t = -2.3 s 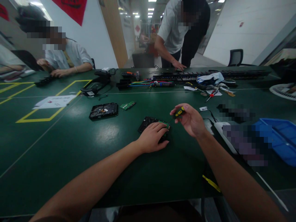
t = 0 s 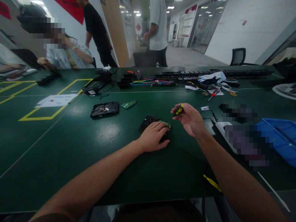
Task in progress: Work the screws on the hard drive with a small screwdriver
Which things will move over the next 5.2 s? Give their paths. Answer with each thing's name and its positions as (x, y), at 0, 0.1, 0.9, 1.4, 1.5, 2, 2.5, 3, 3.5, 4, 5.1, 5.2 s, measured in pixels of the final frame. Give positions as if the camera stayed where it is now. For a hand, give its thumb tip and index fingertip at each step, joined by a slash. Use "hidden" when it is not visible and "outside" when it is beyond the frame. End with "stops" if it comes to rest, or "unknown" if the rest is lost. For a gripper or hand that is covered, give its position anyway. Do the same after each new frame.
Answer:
right hand: (184, 105)/(178, 106) (183, 106)/(178, 106) (183, 106)/(180, 105) (183, 106)/(179, 104) (182, 106)/(178, 104) (180, 107)/(177, 105) (181, 106)/(179, 106) (181, 106)/(177, 106) (181, 106)/(177, 105) (180, 107)/(181, 107) (180, 107)/(179, 106) (178, 109)/(180, 106)

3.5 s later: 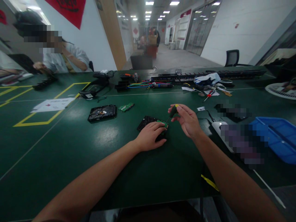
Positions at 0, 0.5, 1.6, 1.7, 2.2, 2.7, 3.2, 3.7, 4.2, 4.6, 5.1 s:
right hand: (177, 106)/(173, 106) (176, 107)/(177, 107) (176, 108)/(175, 106) (174, 110)/(176, 107) (179, 106)/(175, 104) (175, 108)/(173, 106) (175, 108)/(172, 107) (178, 106)/(172, 104) (171, 112)/(174, 109) (169, 114)/(174, 101) (169, 115)/(172, 100)

